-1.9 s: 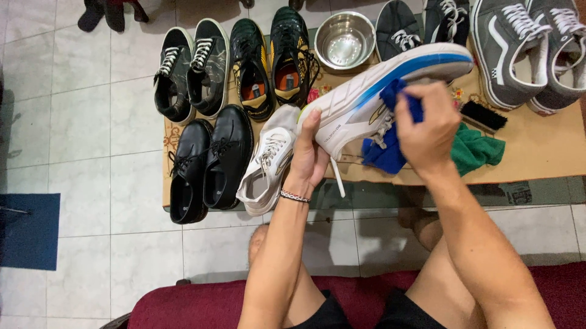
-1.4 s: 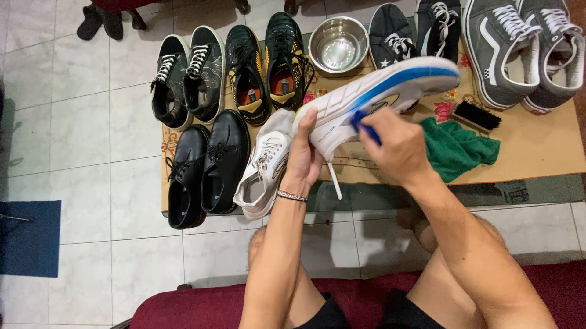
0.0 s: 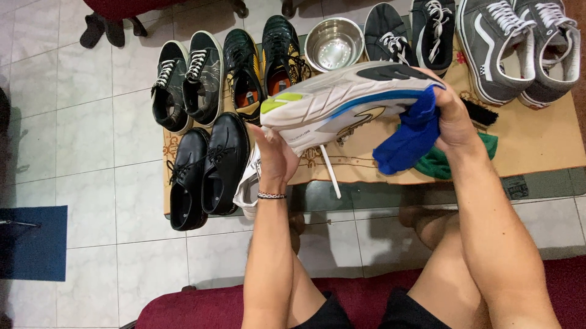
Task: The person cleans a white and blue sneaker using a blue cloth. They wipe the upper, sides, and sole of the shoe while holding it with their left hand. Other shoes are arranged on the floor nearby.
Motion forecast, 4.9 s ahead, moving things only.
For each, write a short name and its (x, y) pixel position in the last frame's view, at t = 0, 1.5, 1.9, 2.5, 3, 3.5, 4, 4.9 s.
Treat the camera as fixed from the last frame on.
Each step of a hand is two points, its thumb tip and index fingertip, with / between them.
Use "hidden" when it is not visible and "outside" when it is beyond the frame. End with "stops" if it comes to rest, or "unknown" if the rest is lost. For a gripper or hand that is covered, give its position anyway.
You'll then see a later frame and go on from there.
white and blue sneaker: (348, 102) (323, 121) (320, 133) (323, 153) (326, 185) (332, 191) (342, 192) (346, 195)
blue cloth: (408, 137) (402, 157) (385, 140) (337, 171) (341, 176) (341, 179) (351, 162) (342, 169)
left hand: (244, 123)/(285, 96) (297, 118)/(288, 109) (296, 111)/(298, 118) (305, 114)/(313, 120) (313, 123)/(334, 142) (305, 144)/(332, 149) (314, 147)/(339, 150) (320, 145)/(347, 152)
right hand: (431, 90)/(404, 67) (384, 118)/(390, 119) (405, 95)/(400, 105) (336, 174)/(335, 164) (329, 169)/(322, 158) (326, 175)/(322, 170) (344, 147)/(341, 145) (342, 161)/(334, 162)

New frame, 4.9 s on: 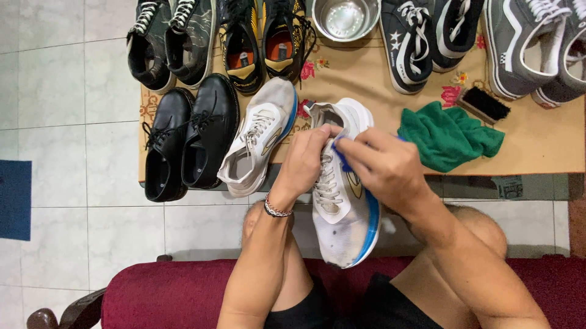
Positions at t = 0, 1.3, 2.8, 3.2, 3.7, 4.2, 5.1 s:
white and blue sneaker: (346, 183) (349, 179) (345, 177) (346, 176) (346, 178) (346, 176) (326, 131)
blue cloth: (344, 154) (366, 142) (378, 156) (380, 159) (385, 164) (389, 164) (377, 168)
left hand: (324, 125)/(353, 135) (328, 110)/(352, 129) (332, 110)/(347, 128) (323, 105)/(345, 123) (317, 104)/(346, 124) (319, 105)/(340, 120) (295, 85)/(303, 89)
right hand: (345, 145)/(337, 145) (352, 136)/(351, 128) (360, 145)/(354, 132) (359, 146)/(343, 141) (361, 147)/(345, 149) (373, 134)/(360, 128) (362, 138)/(359, 129)

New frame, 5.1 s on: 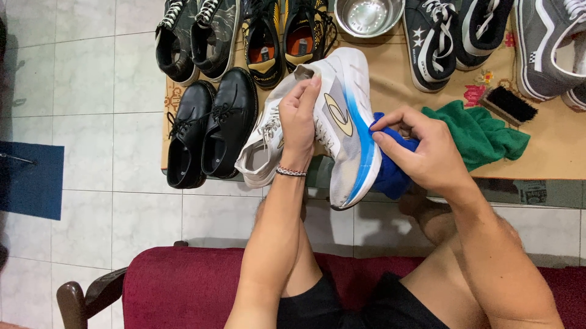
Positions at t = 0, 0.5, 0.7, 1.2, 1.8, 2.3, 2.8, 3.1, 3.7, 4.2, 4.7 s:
white and blue sneaker: (342, 126) (334, 115) (329, 111) (332, 110) (354, 143) (350, 146) (346, 149) (351, 149) (346, 145) stops
blue cloth: (392, 164) (388, 156) (382, 156) (378, 171) (393, 146) (385, 144) (383, 155) (394, 150) (390, 160) (390, 163) (396, 153)
left hand: (313, 80)/(322, 84) (297, 79)/(306, 80) (291, 79)/(302, 81) (297, 74)/(306, 76) (340, 93)/(346, 97) (342, 95)/(348, 99) (345, 99)/(349, 103) (351, 99)/(353, 103) (340, 92)/(343, 98) (337, 92)/(340, 97) (333, 95)/(337, 104)
right hand: (378, 134)/(375, 125) (372, 137)/(368, 135) (365, 144)/(361, 141) (359, 173)/(354, 172) (369, 128)/(369, 121) (360, 130)/(358, 127) (360, 137)/(359, 132) (377, 112)/(378, 106) (366, 145)/(366, 143) (369, 133)/(372, 129) (395, 118)/(399, 116)

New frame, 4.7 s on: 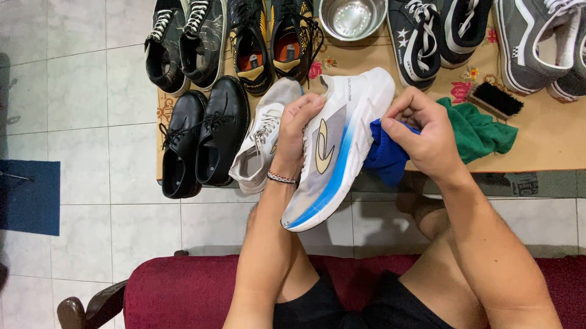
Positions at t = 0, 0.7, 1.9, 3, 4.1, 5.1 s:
white and blue sneaker: (335, 148) (331, 150) (331, 158) (330, 156) (325, 152) (320, 146)
blue cloth: (386, 154) (382, 156) (377, 175) (384, 173) (395, 148) (400, 135)
left hand: (321, 99)/(325, 107) (316, 100)/(319, 109) (335, 108)/(338, 112) (332, 104)/(334, 109) (329, 101)/(330, 109) (307, 93)/(310, 99)
right hand: (383, 119)/(387, 116) (374, 121)/(377, 119) (358, 149)/(354, 145) (359, 144)/(354, 141) (395, 103)/(397, 102) (397, 88)/(390, 89)

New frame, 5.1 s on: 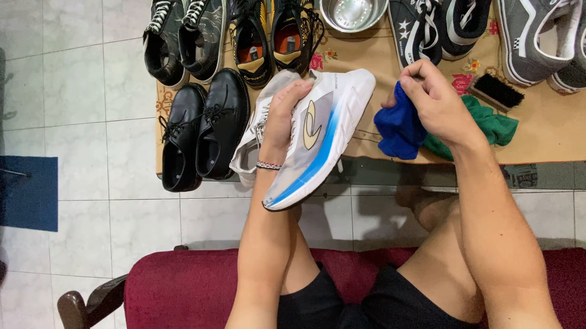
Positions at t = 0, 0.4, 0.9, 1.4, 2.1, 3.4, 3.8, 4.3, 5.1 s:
white and blue sneaker: (320, 137) (331, 143) (345, 148) (333, 146) (323, 145) (353, 124) (359, 126) (348, 123) (345, 121)
blue cloth: (400, 126) (402, 126) (395, 111) (383, 70) (392, 74) (391, 111) (394, 114) (387, 118) (398, 105)
left hand: (307, 84)/(310, 90) (324, 90)/(324, 98) (334, 95)/(335, 103) (320, 89)/(320, 104) (309, 89)/(309, 104) (341, 87)/(339, 88) (371, 98)/(353, 97) (368, 103)/(355, 99) (365, 101)/(351, 101)
right hand: (398, 78)/(391, 80) (410, 85)/(404, 78) (383, 66)/(384, 47) (357, 11)/(360, 9) (365, 13)/(364, 14) (390, 100)/(386, 93) (387, 105)/(382, 98) (369, 119)/(364, 113) (364, 129)/(357, 123)

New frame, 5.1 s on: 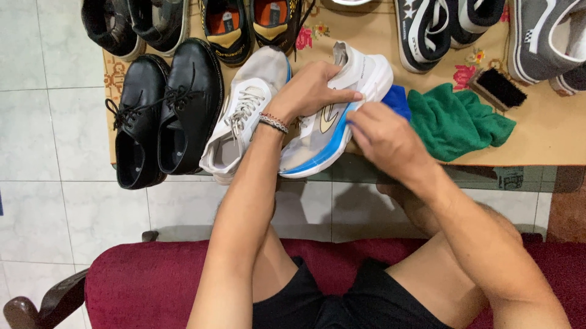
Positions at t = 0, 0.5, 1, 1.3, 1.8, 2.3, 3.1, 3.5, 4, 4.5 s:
left hand: (357, 94)/(341, 93) (365, 91)/(327, 86) (365, 92)/(327, 85) (365, 91)/(326, 84) (366, 91)/(330, 86) (357, 94)/(345, 93) (354, 90)/(345, 88) (358, 94)/(343, 94) (357, 94)/(345, 91) (359, 88)/(346, 88)
right hand: (354, 126)/(347, 120) (350, 127)/(352, 129) (357, 114)/(356, 111) (355, 119)/(355, 119) (358, 112)/(360, 113) (355, 117)/(352, 116) (355, 109)/(350, 106) (348, 126)/(345, 112) (348, 130)/(351, 122) (346, 126)/(356, 121)

